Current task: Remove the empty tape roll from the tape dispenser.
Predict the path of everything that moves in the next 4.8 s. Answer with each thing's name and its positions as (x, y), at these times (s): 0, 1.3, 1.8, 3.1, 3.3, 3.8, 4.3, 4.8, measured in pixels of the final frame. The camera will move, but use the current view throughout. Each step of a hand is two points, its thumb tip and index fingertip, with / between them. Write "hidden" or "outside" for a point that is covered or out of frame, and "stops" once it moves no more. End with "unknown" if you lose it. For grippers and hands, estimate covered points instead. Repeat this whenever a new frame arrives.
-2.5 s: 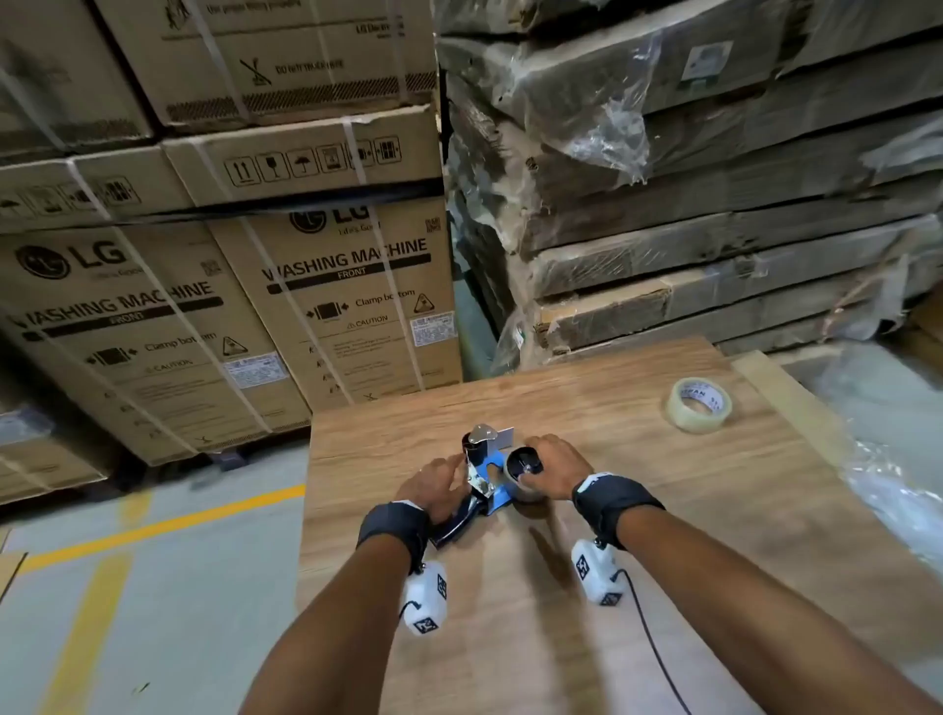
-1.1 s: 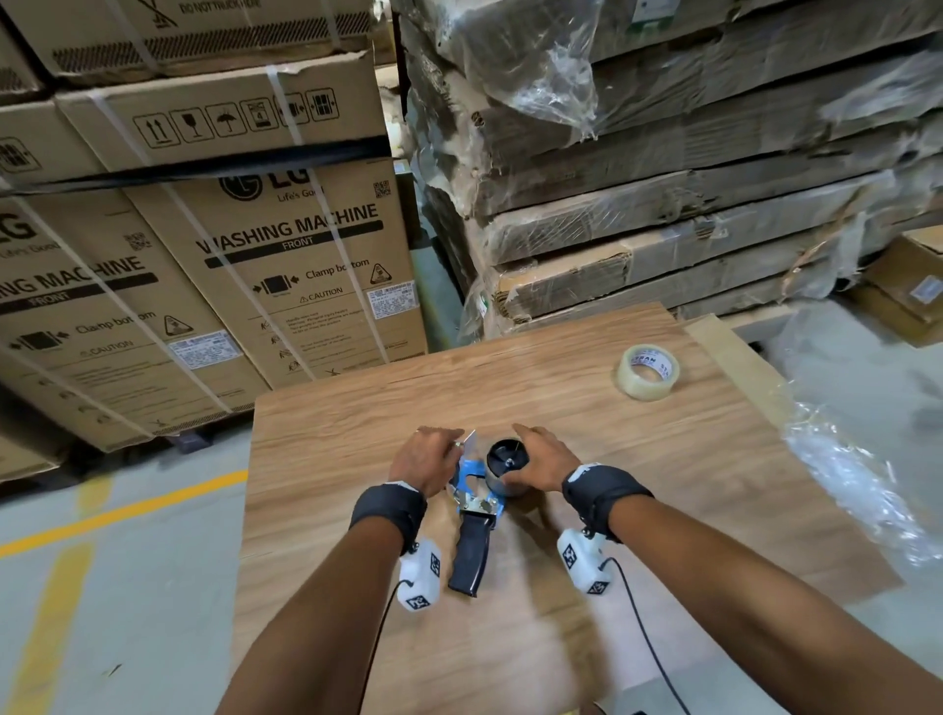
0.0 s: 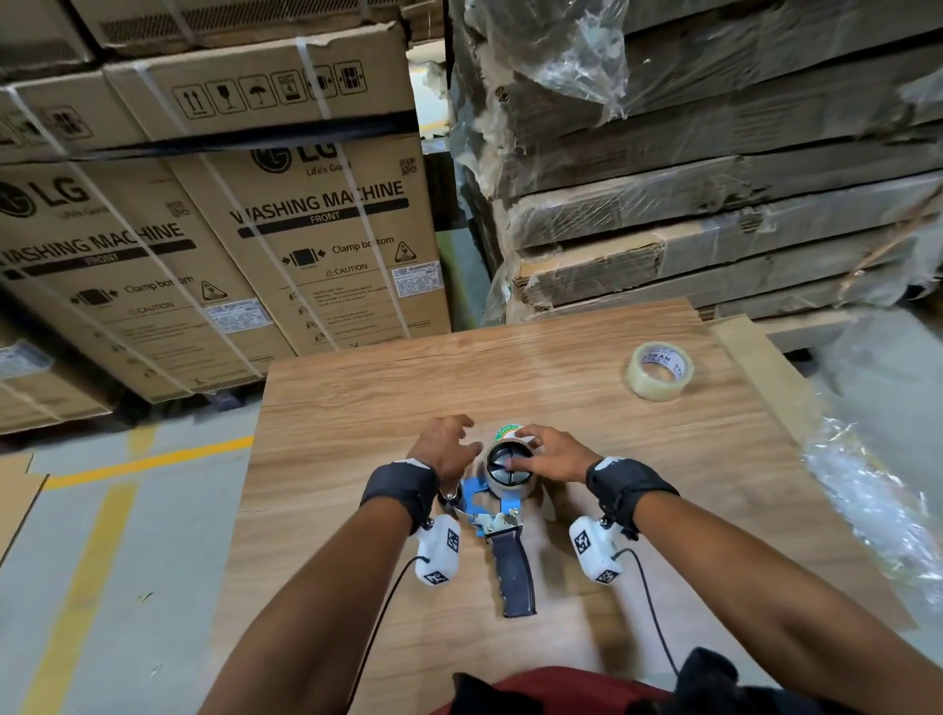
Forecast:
blue tape dispenser with black handle: (500, 517) (507, 523) (507, 523) (507, 523) (507, 523) (513, 520) stops
left hand: (481, 444)/(470, 424) (495, 464)/(489, 452) (496, 459)/(491, 465) (492, 452)/(483, 446) (494, 455)/(491, 458) (507, 483)/(499, 449) (511, 494)/(499, 427) (517, 491)/(505, 424)
right hand: (508, 467)/(515, 441) (515, 465)/(512, 451) (529, 466)/(519, 455) (501, 481)/(515, 445) (499, 498)/(501, 446) (501, 488)/(502, 443) stops

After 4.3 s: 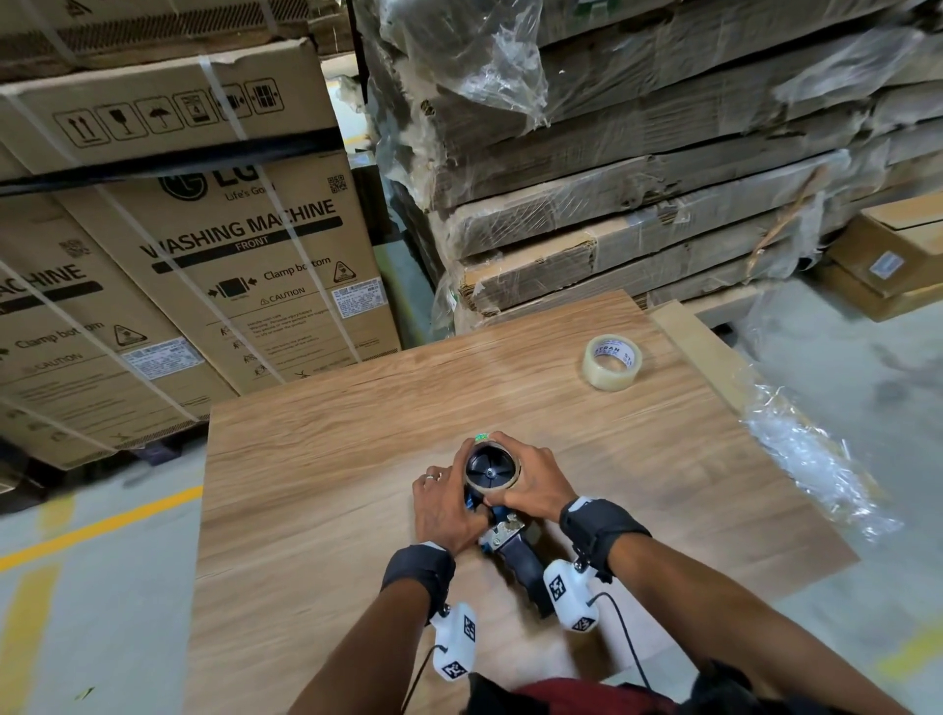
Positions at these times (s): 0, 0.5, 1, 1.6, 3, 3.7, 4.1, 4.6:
empty brown tape roll: (491, 469) (493, 467) (497, 465) (503, 462) (514, 461) (558, 436) (639, 435) (714, 434)
left hand: (493, 505)/(471, 440) (499, 502)/(477, 436) (493, 498)/(480, 433) (489, 496)/(481, 432) (488, 498)/(482, 438) (497, 494)/(487, 442) (520, 486)/(496, 447) (533, 482)/(506, 444)
right hand: (488, 503)/(482, 449) (488, 503)/(486, 443) (492, 502)/(488, 445) (494, 499)/(492, 445) (506, 495)/(508, 446) (541, 463)/(564, 409) (619, 457)/(645, 414) (686, 451)/(727, 421)

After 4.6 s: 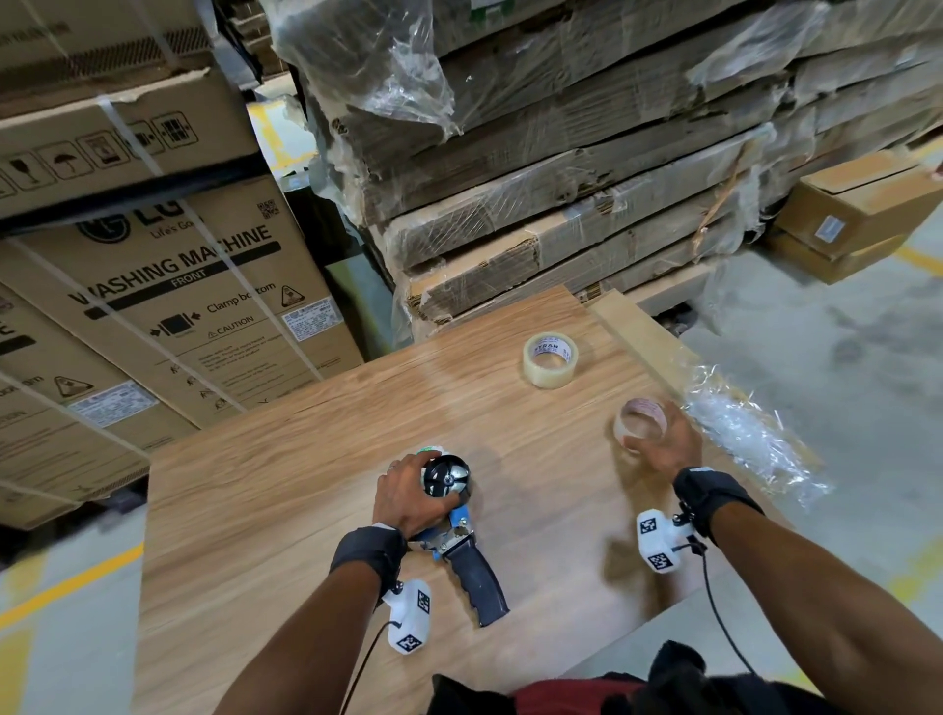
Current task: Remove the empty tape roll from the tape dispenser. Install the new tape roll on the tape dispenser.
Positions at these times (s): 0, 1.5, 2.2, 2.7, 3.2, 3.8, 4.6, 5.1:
blue tape dispenser with black handle: (451, 531) (450, 533) (420, 484) (415, 470) (415, 472) (429, 464) (446, 460) (450, 473)
left hand: (464, 493)/(442, 457) (401, 541)/(373, 498) (345, 496)/(368, 498) (360, 481)/(352, 498) (361, 486)/(372, 489) (363, 479)/(384, 477) (393, 486)/(413, 489) (371, 488)/(376, 492)
right hand: (622, 441)/(661, 407) (429, 586)/(445, 582) (399, 535)/(402, 535) (392, 524)/(394, 530) (385, 527)/(386, 529) (403, 515)/(406, 517) (422, 507)/(423, 508) (434, 518)/(434, 521)

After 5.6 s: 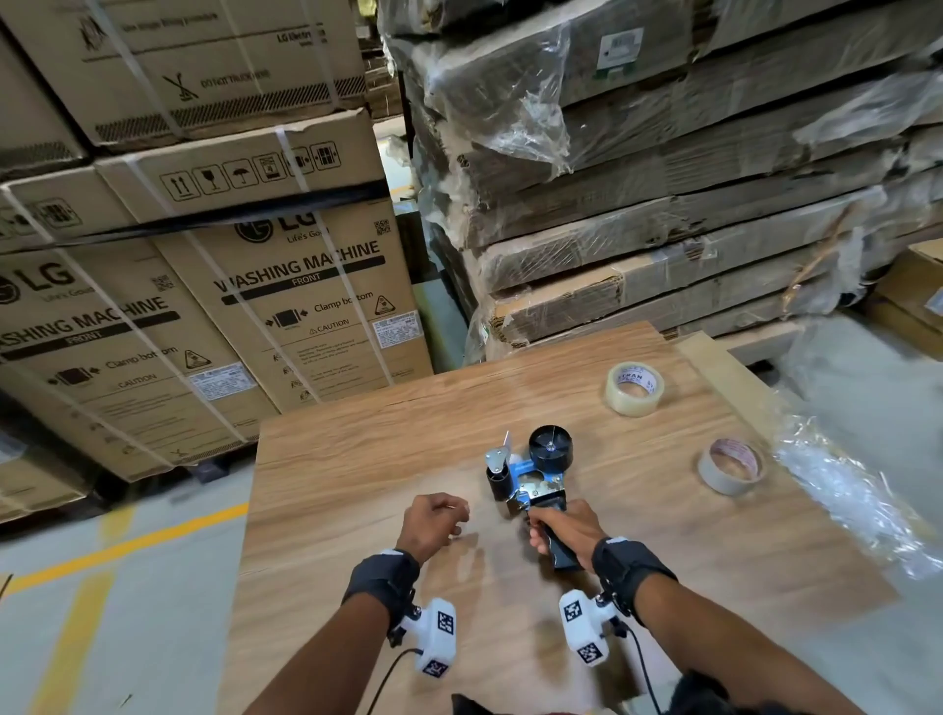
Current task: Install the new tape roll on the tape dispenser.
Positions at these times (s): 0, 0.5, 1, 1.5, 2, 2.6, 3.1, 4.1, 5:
full clear tape roll: (634, 388) (634, 388) (635, 382) (632, 393) (592, 421) (558, 431) (558, 438) (567, 453) (563, 446)
left hand: (459, 518)/(469, 518) (487, 485)/(494, 484) (508, 452)/(512, 451) (512, 439)/(520, 435) (584, 390)/(579, 380) (536, 397)/(549, 413) (555, 430)/(548, 401) (562, 420)/(560, 441) (555, 413)/(559, 424)
right hand: (528, 521)/(533, 535) (528, 515)/(541, 529) (615, 415)/(618, 411) (631, 414)/(622, 409) (598, 411)/(596, 425) (561, 422)/(560, 435) (565, 404)/(571, 384) (574, 421)/(563, 405) (570, 417)/(562, 399)

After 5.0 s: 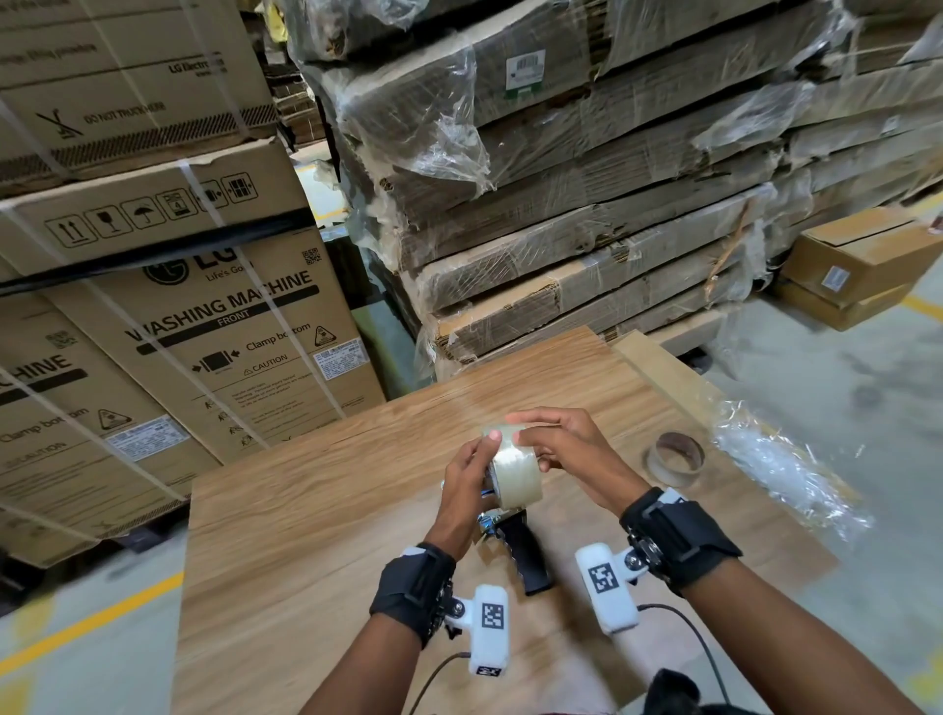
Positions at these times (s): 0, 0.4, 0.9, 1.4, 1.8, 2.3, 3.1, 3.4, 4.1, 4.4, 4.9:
left hand: (500, 436)/(507, 445) (513, 455)/(503, 428) (517, 453)/(502, 422) (520, 447)/(499, 418) (515, 442)/(499, 417) (521, 452)/(507, 416) (518, 441)/(510, 416) (498, 422)/(509, 434) (504, 421)/(509, 422) (531, 457)/(506, 418) (550, 498)/(519, 427)
right hand: (515, 438)/(506, 421) (517, 420)/(510, 417) (514, 433)/(507, 412) (516, 427)/(503, 404) (520, 432)/(511, 408) (530, 419)/(516, 409) (526, 420)/(514, 405) (513, 444)/(506, 400) (521, 439)/(513, 401) (523, 441)/(518, 404) (530, 417)/(536, 413)

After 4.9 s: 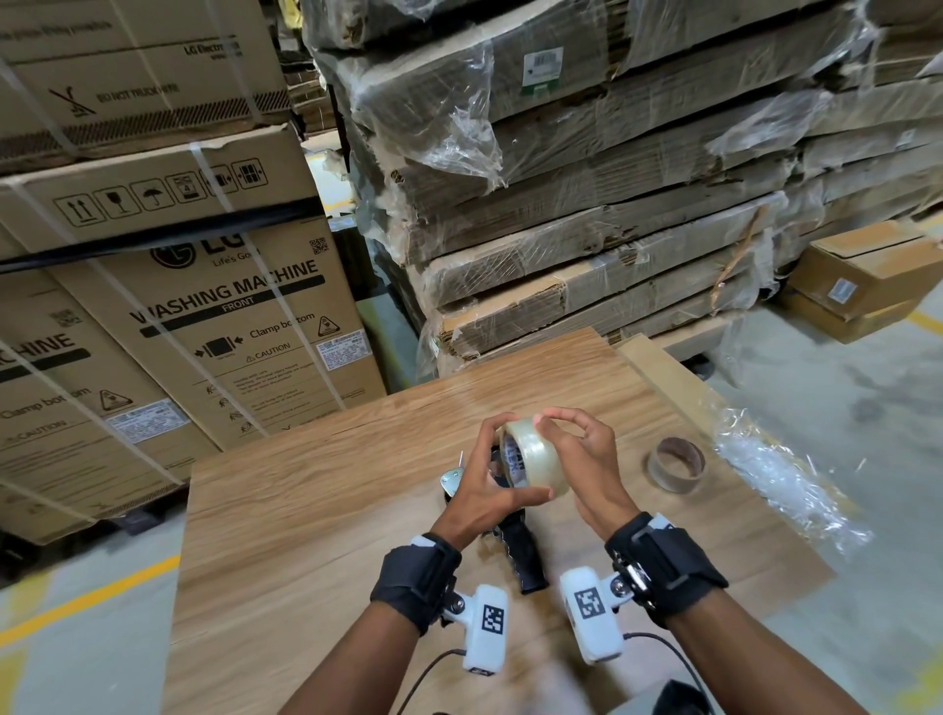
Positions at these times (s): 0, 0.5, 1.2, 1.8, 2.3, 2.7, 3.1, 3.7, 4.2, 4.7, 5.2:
full clear tape roll: (532, 458) (531, 463) (532, 464) (541, 483) (530, 476) (530, 462) (510, 438) (498, 448) stops
left hand: (552, 497)/(522, 425) (548, 504)/(518, 432) (536, 470)/(529, 438) (506, 468)/(509, 469) (490, 460)/(494, 464) (482, 469)/(485, 471) (460, 452)/(461, 448) (479, 451)/(476, 426) (489, 467)/(475, 433) (495, 472)/(476, 437) (495, 473)/(476, 442)
right hand: (534, 416)/(540, 413) (539, 432)/(547, 416) (524, 465)/(531, 432) (537, 483)/(523, 457) (526, 479)/(516, 450) (527, 489)/(517, 432) (511, 470)/(502, 406) (500, 485)/(497, 418) (507, 473)/(511, 418) stops

